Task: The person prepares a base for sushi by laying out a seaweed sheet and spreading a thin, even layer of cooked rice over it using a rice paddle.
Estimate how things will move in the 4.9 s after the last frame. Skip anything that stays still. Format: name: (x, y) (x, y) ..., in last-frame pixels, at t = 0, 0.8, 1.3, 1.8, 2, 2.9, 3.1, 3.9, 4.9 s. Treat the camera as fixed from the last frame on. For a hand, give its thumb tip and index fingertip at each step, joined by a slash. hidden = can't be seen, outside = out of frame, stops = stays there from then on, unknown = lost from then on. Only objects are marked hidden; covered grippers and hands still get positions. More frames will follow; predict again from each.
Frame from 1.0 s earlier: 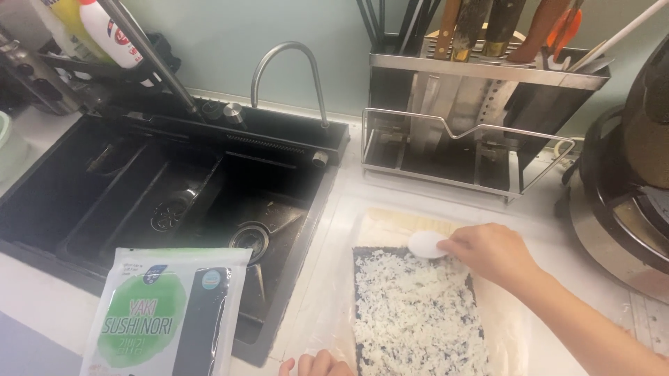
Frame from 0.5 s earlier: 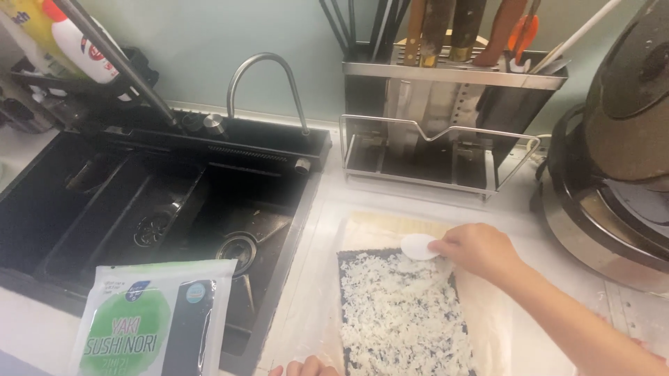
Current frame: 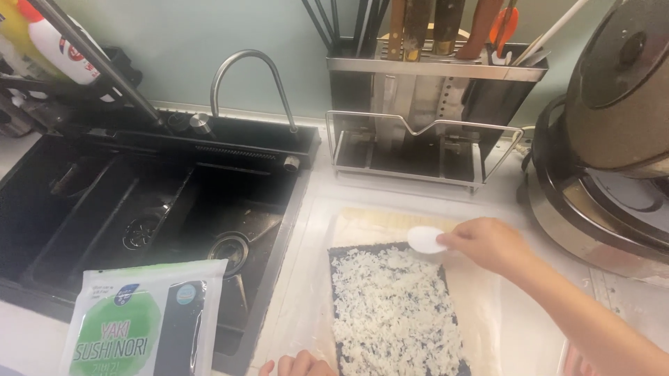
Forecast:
small white rice paddle: (429, 239) (451, 293) (448, 287) (430, 338) (445, 356) (364, 322) (370, 336) (414, 274) (480, 312)
left hand: (272, 375)/outside outside outside outside outside outside outside (338, 368)/outside outside
right hand: (439, 236)/(448, 251) (463, 291)/(485, 315) (460, 282)/(481, 302) (443, 339)/(466, 357) (458, 353)/outside (375, 319)/(403, 339) (380, 333)/(408, 352) (424, 271)/(438, 285) (494, 309)/(506, 337)

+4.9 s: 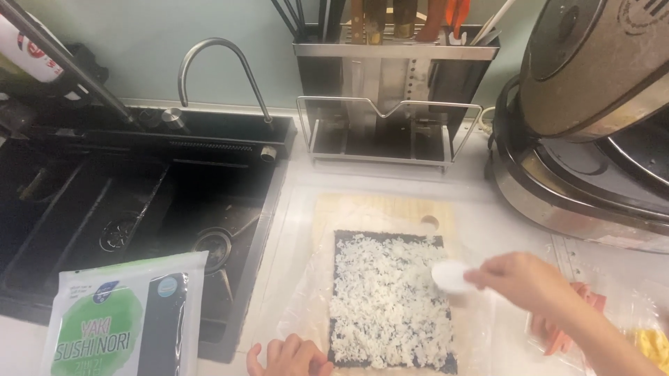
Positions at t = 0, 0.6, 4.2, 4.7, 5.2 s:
small white rice paddle: (455, 277) (444, 294) (604, 144) outside (475, 33)
left hand: (329, 358)/outside (317, 360)/(315, 349) unknown
right hand: (466, 273)/(479, 297) (456, 295)/(470, 312) (583, 158)/(588, 148) (500, 11)/(502, 17) (466, 94)/(479, 59)

